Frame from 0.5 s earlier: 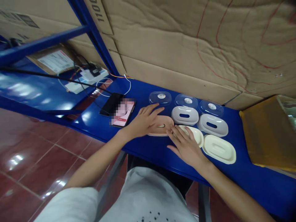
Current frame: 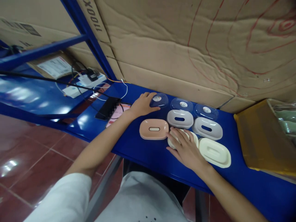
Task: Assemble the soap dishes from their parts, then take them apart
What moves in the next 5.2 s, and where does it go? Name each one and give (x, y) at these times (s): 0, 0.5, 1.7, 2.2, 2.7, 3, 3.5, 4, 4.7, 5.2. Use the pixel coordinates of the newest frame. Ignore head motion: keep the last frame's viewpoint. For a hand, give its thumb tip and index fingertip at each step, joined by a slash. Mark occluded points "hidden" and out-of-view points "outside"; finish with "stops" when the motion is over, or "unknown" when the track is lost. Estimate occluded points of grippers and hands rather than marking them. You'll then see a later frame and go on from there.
pink soap dish: (154, 129) (154, 131) (148, 115) stops
clear lid with sticker: (157, 100) (154, 129) (150, 113) stops
cream soap dish base: (184, 139) (184, 139) (184, 139) (176, 139) (175, 136) (175, 137) (176, 139) hidden hidden hidden
pale grey slotted soap tray: (180, 119) (180, 119) (180, 119) (180, 119) (184, 121) (177, 127) (176, 128) stops
left hand: (158, 110)/(156, 94) (155, 138)/(156, 120) (179, 146)/(184, 134) (168, 147)/(173, 134) (167, 142)/(172, 128) (168, 137)/(172, 119) (168, 136)/(173, 125) (164, 139)/(169, 131) (169, 138)/(169, 131) (180, 113)/(185, 100)
right hand: (169, 146)/(166, 134) (169, 144)/(167, 129) (190, 131)/(186, 125) (188, 131)/(187, 127) (189, 132)/(187, 129) (188, 136)/(184, 134) (185, 139)/(182, 137) (183, 141)/(180, 139) (181, 142)/(179, 139) (181, 139)/(180, 135)

